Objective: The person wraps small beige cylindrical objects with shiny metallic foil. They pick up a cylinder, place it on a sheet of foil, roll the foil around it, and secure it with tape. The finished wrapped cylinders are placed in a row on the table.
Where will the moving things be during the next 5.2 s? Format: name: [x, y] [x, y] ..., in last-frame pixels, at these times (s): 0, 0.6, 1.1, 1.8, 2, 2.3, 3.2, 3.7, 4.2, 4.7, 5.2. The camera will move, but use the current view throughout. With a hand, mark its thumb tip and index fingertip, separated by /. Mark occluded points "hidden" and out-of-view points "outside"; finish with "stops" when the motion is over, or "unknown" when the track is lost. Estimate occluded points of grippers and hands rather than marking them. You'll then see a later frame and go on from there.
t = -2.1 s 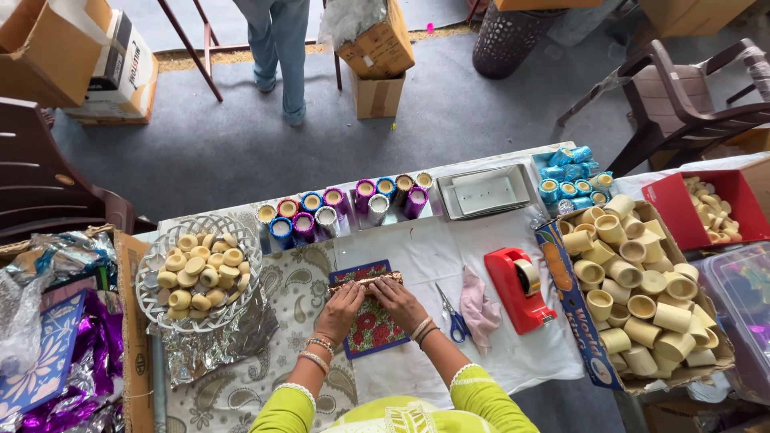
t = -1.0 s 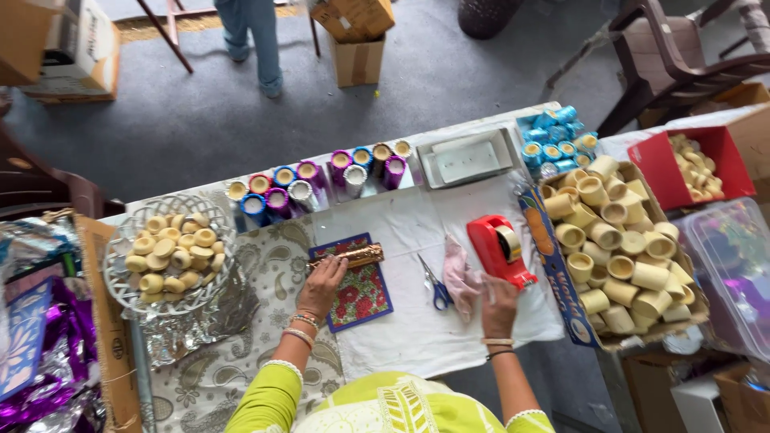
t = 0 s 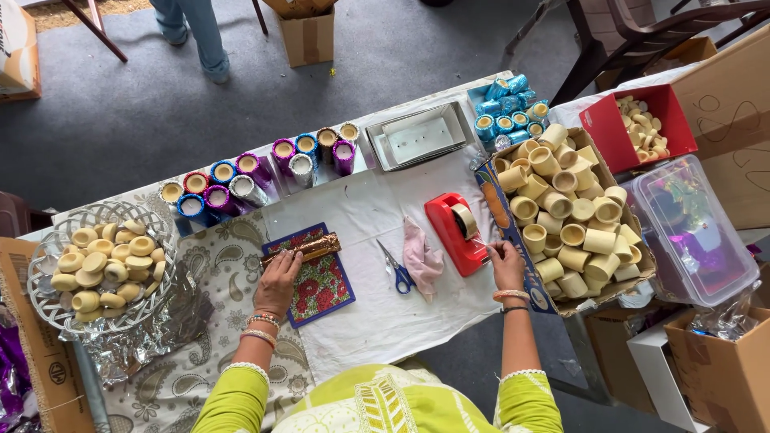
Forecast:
copper foil-wrapped cylinder: [303, 251] [302, 253] [304, 254] [307, 257] [308, 257] [305, 256] [297, 254] [299, 253] [306, 255] [319, 251] [312, 270]
piece of clear tape: [482, 244] [490, 265] [493, 265] [478, 291] [442, 284] [344, 252] [309, 250] hidden hidden hidden hidden
left hand: [286, 270]/[299, 251] [285, 272]/[299, 252] [287, 271]/[300, 253] [291, 277]/[301, 258] [292, 278]/[303, 258] [294, 274]/[302, 257] [296, 274]/[302, 258] [295, 273]/[302, 257] [294, 271]/[302, 252] [319, 267]/[316, 241] [324, 273]/[305, 251]
right hand: [488, 249]/[490, 248] [493, 259]/[502, 255] [494, 263]/[502, 260] [481, 285]/[494, 280] [436, 281]/[444, 280] [338, 260]/[347, 247] [311, 252]/[314, 241] [315, 254]/[322, 238] [345, 260]/[361, 244] [343, 264]/[353, 247] [325, 274]/[320, 251]

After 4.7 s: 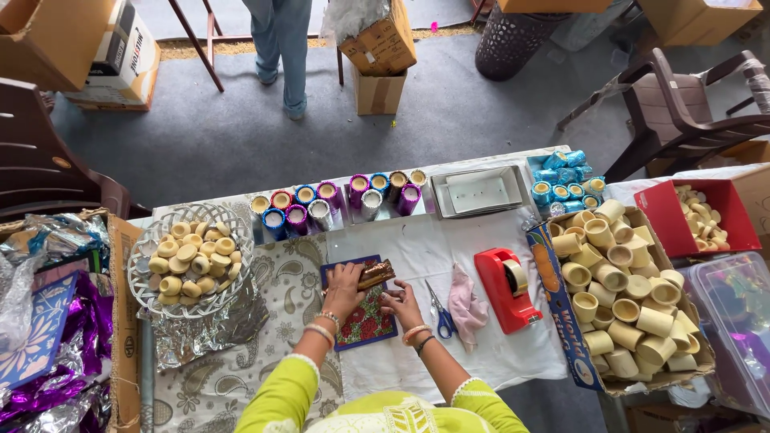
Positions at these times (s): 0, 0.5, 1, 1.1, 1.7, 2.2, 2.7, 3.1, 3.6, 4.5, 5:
copper foil-wrapped cylinder: [365, 278] [359, 294] [363, 289] [365, 288] [369, 280] [366, 280] [366, 279] [366, 278] [367, 275] [369, 278] [371, 280]
right hand: [384, 295]/[395, 281] [371, 300]/[370, 278] [372, 295]/[369, 277] [372, 294]/[369, 277] [376, 282]/[377, 271] [376, 281]/[377, 272] [374, 282]/[377, 268] [372, 280]/[367, 273] [372, 283]/[366, 270] [373, 284]/[374, 278] [374, 287]/[374, 279]

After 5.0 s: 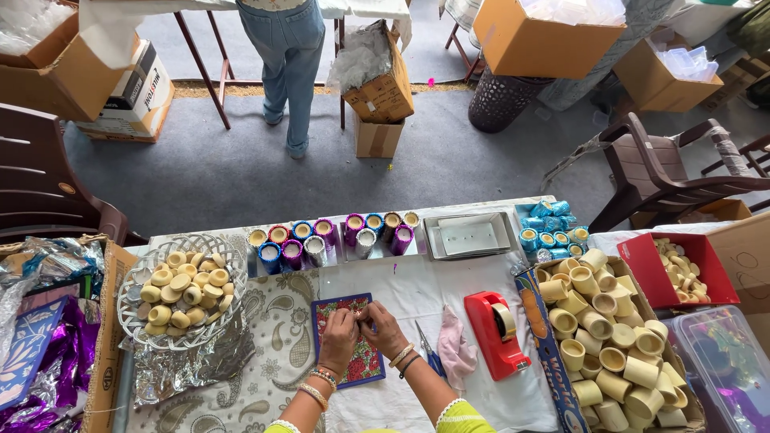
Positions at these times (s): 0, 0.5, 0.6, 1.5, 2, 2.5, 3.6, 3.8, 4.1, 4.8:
left hand: [357, 323]/[355, 316] [357, 327]/[356, 316] [357, 327]/[357, 316] [355, 327]/[360, 316] [344, 335]/[353, 322] [347, 340]/[351, 316] stops
right hand: [362, 323]/[363, 315] [363, 317]/[360, 313] [362, 319]/[359, 313] [364, 320]/[365, 316] [369, 335]/[357, 317] [363, 330]/[357, 316] [396, 327]/[397, 309] [486, 338]/[494, 328] [524, 352]/[528, 348] [526, 343]/[526, 344]

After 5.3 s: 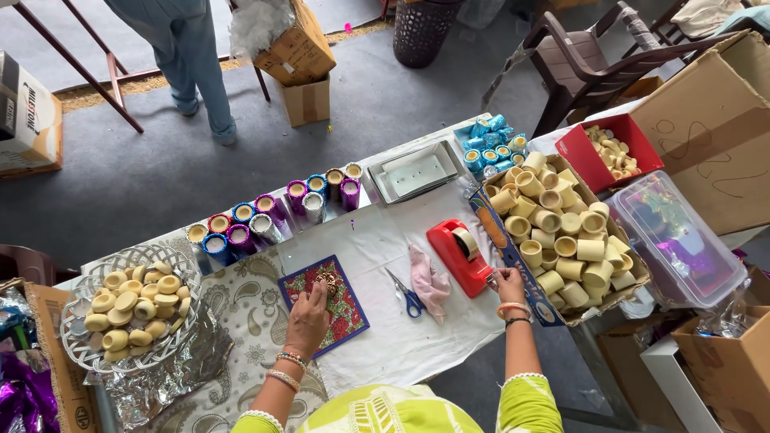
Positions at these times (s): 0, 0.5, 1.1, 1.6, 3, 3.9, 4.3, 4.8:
piece of clear tape: [492, 278] [492, 286] [438, 300] [331, 274] hidden hidden hidden hidden
left hand: [321, 309]/[323, 279] [320, 313]/[321, 282] [326, 311]/[324, 281] [328, 315]/[324, 285] [325, 306]/[321, 275] [317, 277]/[305, 268] [324, 297]/[318, 280] [322, 295]/[318, 281]
right hand: [494, 269]/[496, 269] [497, 281]/[497, 280] [435, 304]/[436, 301] [330, 273]/[331, 274] [332, 272]/[342, 265] [355, 286]/[346, 291] [334, 295]/[334, 273] [331, 297]/[327, 272]

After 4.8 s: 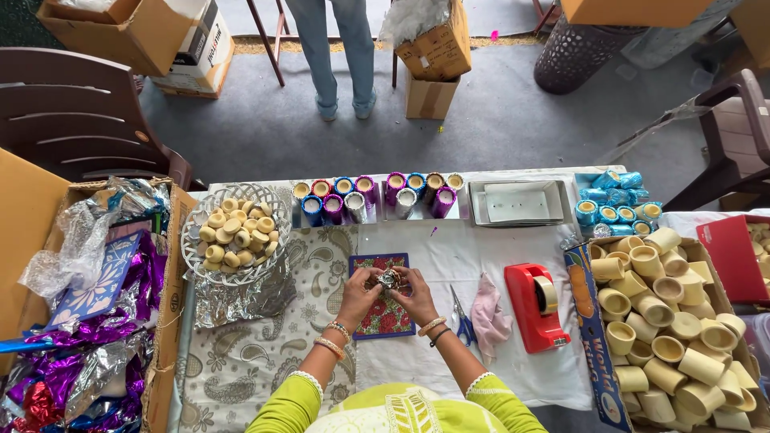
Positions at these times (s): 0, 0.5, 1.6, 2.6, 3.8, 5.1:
right hand: [388, 292]/[393, 267] [392, 278]/[391, 271] [397, 286]/[398, 272] [387, 285]/[385, 261] [390, 281]/[393, 269] [391, 274]/[390, 267]

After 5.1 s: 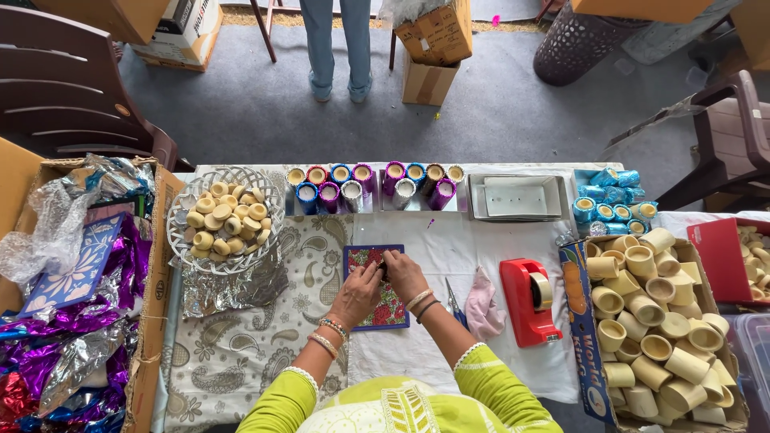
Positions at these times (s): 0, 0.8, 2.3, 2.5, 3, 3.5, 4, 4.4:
left hand: [376, 287]/[380, 269] [378, 285]/[379, 268] [365, 279]/[379, 272] [375, 279]/[377, 271] [377, 268]/[379, 266] [376, 268]/[380, 264] [372, 281]/[376, 267] [373, 280]/[377, 264]

